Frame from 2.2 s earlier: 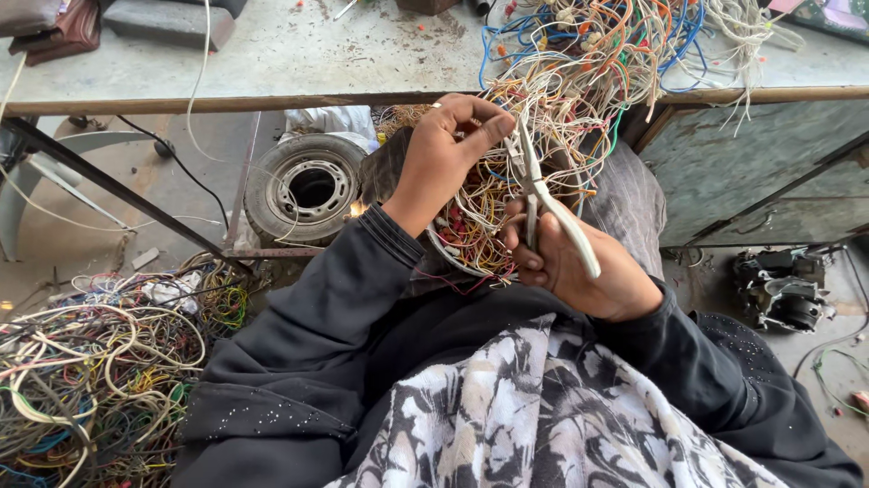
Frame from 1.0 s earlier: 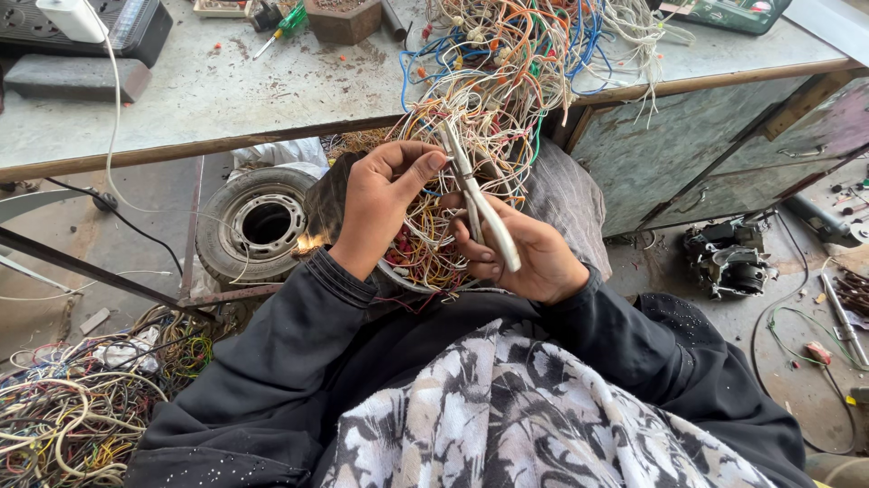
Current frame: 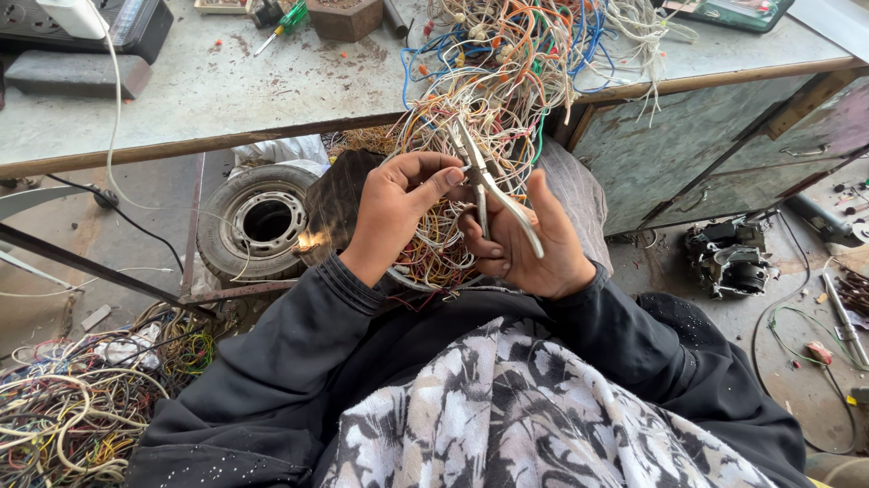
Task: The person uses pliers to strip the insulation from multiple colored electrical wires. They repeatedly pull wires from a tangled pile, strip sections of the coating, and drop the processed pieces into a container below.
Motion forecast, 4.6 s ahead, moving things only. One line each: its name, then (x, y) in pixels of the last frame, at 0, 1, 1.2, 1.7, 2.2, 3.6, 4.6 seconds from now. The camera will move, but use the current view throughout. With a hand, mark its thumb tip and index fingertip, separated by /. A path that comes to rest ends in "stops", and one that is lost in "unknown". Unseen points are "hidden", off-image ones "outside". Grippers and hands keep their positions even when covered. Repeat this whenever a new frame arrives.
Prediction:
right hand: (547, 165)/(448, 192) (500, 225)/(459, 191) (490, 247)/(446, 195) (499, 201)/(472, 224) (483, 232)/(450, 198) (483, 224)/(467, 198) (493, 212)/(471, 198)

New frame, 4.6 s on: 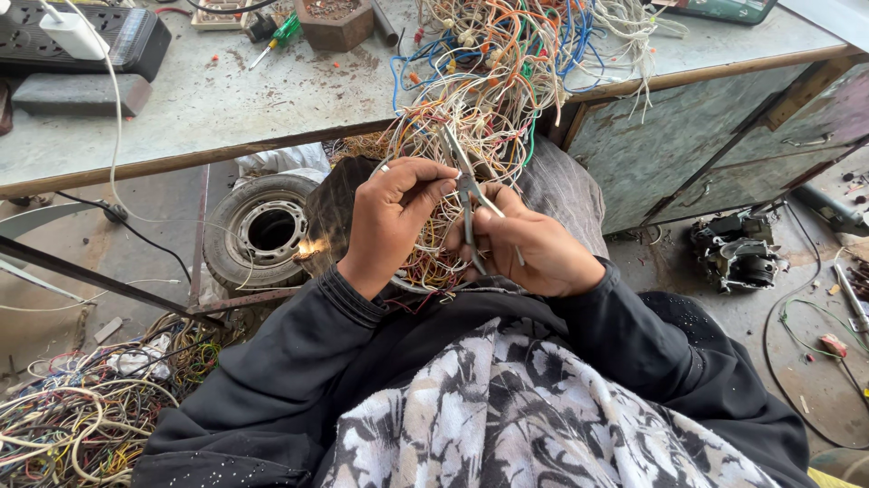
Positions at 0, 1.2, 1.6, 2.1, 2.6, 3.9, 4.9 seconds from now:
left hand: (451, 185)/(451, 175) (439, 179)/(455, 155) (446, 183)/(459, 177) (454, 185)/(467, 181) (460, 192)/(452, 188) (449, 187)/(438, 187) (455, 199)/(439, 192)
right hand: (484, 211)/(463, 198) (475, 224)/(460, 201) (476, 230)/(457, 196) (471, 219)/(462, 215) (475, 219)/(480, 203) (475, 224)/(463, 214) (482, 220)/(458, 204)

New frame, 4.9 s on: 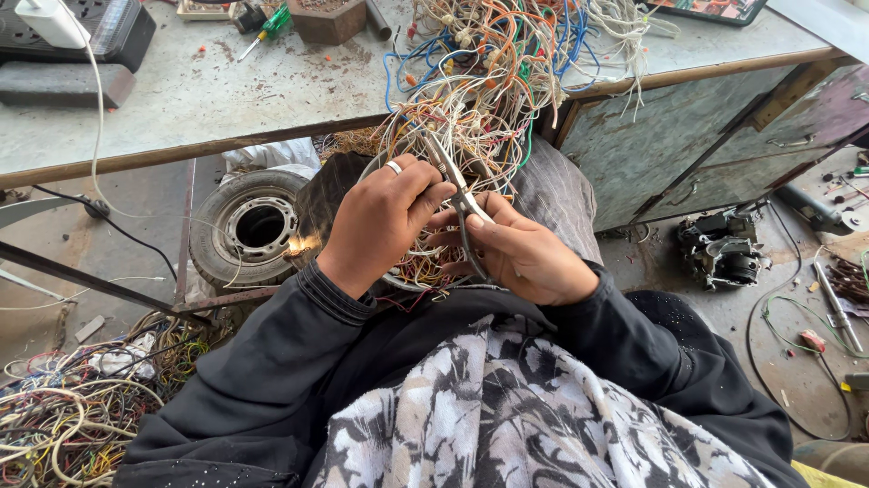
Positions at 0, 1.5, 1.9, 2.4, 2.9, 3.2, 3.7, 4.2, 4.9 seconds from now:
silver long-nose pliers: (462, 197) (460, 196) (459, 201) (451, 203) (510, 162) (566, 131) (575, 134) (580, 134) (563, 144)
tangled bunch of white and colored wires: (472, 108) (467, 113) (467, 111) (461, 114) (450, 128) (454, 128) (482, 114) (485, 125) (498, 116)
left hand: (451, 195)/(434, 189) (445, 192)/(428, 187) (443, 192)/(425, 193) (418, 178)/(410, 175) (387, 205)/(382, 200) (405, 161)/(405, 145) (456, 115)/(446, 101) (467, 129)/(467, 131) (472, 119)/(466, 108)
right hand: (478, 218)/(453, 201) (475, 206)/(462, 214) (466, 221)/(453, 217) (471, 230)/(444, 219) (525, 192)/(500, 183) (579, 154)/(555, 152) (587, 161)/(562, 156) (590, 160)/(571, 158) (572, 163)/(553, 161)

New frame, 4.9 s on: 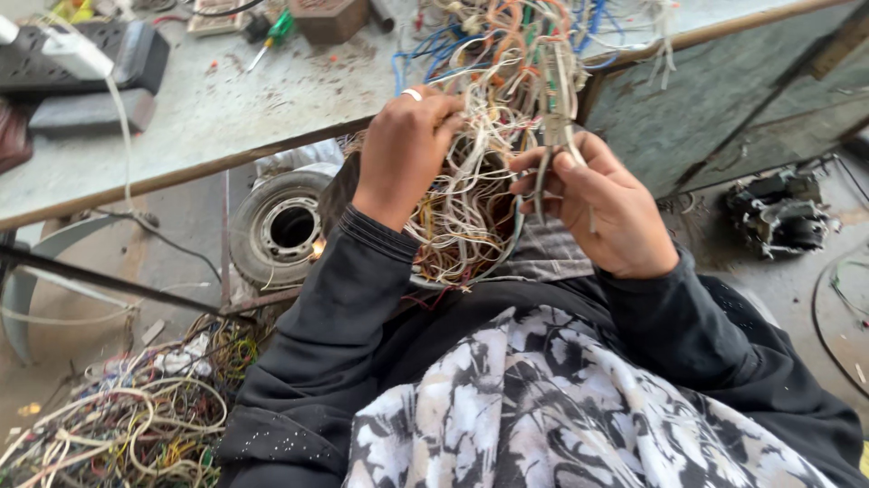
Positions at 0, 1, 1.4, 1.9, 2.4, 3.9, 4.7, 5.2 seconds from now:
silver long-nose pliers: (559, 133) (474, 196) (475, 191) (488, 184) stops
tangled bunch of white and colored wires: (492, 108) (486, 113) (477, 104) (481, 104) (479, 102) (477, 100) (469, 104) (469, 104)
left hand: (464, 115)/(458, 104) (436, 129)/(430, 117) (434, 130)/(426, 124) (460, 158)/(453, 148) (465, 170)/(460, 158) (472, 177)/(473, 162) (478, 180)/(473, 165) (469, 177)/(464, 164)
right hand: (570, 152)/(552, 151) (496, 228)/(466, 204) (493, 229)/(465, 189) (504, 216)/(474, 181) (506, 210)/(478, 187) (519, 178)/(490, 212) (485, 211)/(474, 220) (500, 204)/(471, 186)

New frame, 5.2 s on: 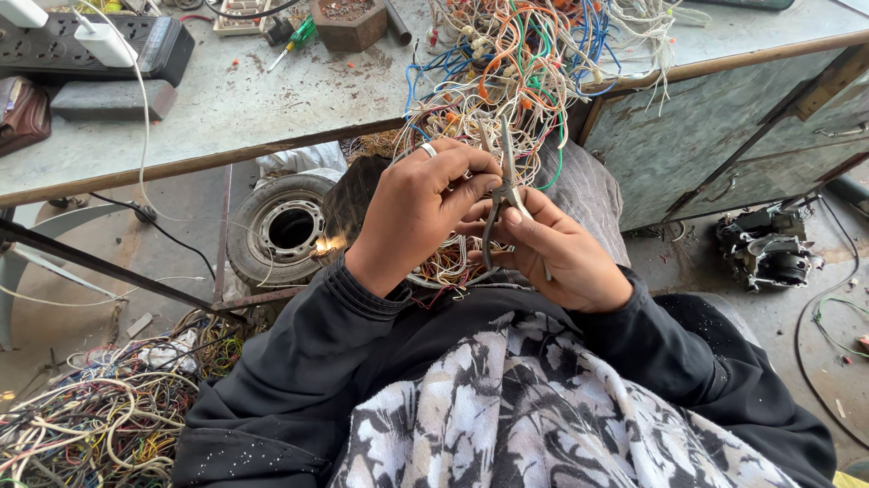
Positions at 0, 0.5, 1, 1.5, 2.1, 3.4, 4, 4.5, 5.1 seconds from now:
silver long-nose pliers: (506, 191) (510, 194) (519, 192) (514, 188) (514, 189) (515, 186) (515, 188) (525, 186) (525, 177)
tangled bunch of white and colored wires: (498, 111) (495, 109) (496, 108) (491, 110) (492, 109) (490, 109) (488, 107) (490, 106) (479, 120)
left hand: (492, 180)/(488, 168) (508, 181)/(482, 179) (506, 187)/(487, 184) (497, 188)/(485, 180) (500, 190)/(490, 184) (494, 178)/(483, 171) (499, 194)/(496, 180) (509, 194)/(508, 181) (414, 155)/(394, 156)
right hand: (516, 210)/(489, 191) (520, 205)/(505, 234) (511, 208)/(499, 220) (523, 205)/(494, 200) (520, 205)/(491, 205) (520, 203)/(519, 192) (517, 213)/(510, 199) (533, 203)/(511, 202) (529, 198)/(520, 193)

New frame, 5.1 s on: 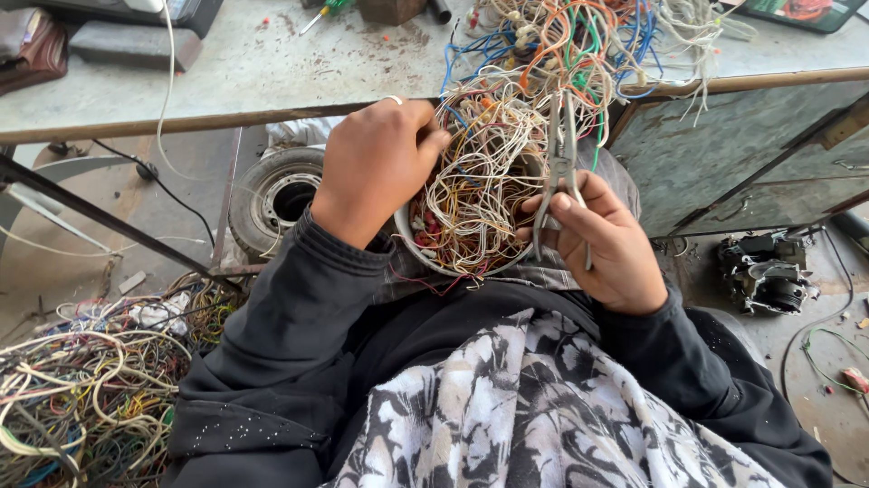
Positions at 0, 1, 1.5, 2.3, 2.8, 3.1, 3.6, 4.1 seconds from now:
silver long-nose pliers: (562, 172) (556, 189) (555, 189) (543, 185) (543, 179) (517, 192) (524, 182) (529, 180)
tangled bunch of white and colored wires: (523, 108) (533, 105) (552, 105) (562, 101) (576, 98) (563, 104) (560, 104) (556, 107)
left hand: (450, 137)/(428, 136) (483, 111)/(491, 106) (507, 114)/(512, 91) (521, 117)/(521, 104) (528, 118)/(526, 100) (502, 104)/(504, 90) (509, 162)/(510, 147) (518, 174)/(521, 159)
right hand: (564, 194)/(555, 188) (565, 214)/(554, 212) (566, 214)/(550, 215) (556, 211)/(537, 210) (557, 199)/(543, 211) (541, 217)/(517, 206) (547, 209)/(521, 195) (554, 201)/(524, 184)

